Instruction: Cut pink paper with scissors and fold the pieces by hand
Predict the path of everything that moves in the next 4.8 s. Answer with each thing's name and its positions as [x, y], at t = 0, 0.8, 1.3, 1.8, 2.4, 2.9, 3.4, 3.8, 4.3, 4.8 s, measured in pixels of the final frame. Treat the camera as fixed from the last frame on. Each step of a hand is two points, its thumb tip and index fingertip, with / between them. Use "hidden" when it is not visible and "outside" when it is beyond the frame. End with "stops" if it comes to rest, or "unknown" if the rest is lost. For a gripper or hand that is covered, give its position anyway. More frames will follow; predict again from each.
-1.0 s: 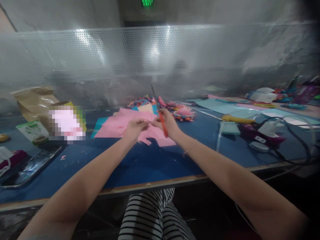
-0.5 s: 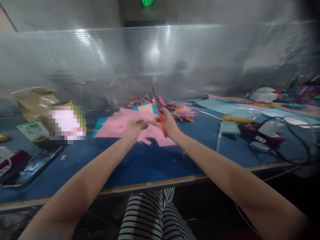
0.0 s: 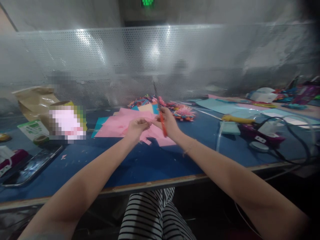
red-handled scissors: [160, 111] [166, 109] [161, 117] [156, 123] [155, 123] [156, 123] [156, 123] [156, 122] [164, 120] [169, 127]
small pink paper piece: [151, 122] [151, 120] [141, 117] [141, 115] [141, 115] [140, 115] [141, 115] [140, 115] [140, 115] [145, 120]
left hand: [152, 123]/[149, 121] [151, 120]/[148, 120] [138, 114]/[136, 116] [142, 113]/[139, 114] [142, 113]/[139, 113] [142, 113]/[141, 112] [142, 113]/[141, 112] [142, 112]/[139, 112] [142, 113]/[140, 112] [147, 119]/[145, 117]
right hand: [150, 122]/[158, 110] [153, 117]/[161, 108] [156, 118]/[157, 118] [152, 124]/[150, 125] [151, 125]/[150, 126] [151, 125]/[151, 127] [151, 126]/[152, 126] [152, 126]/[155, 128] [162, 119]/[162, 118] [162, 122]/[162, 119]

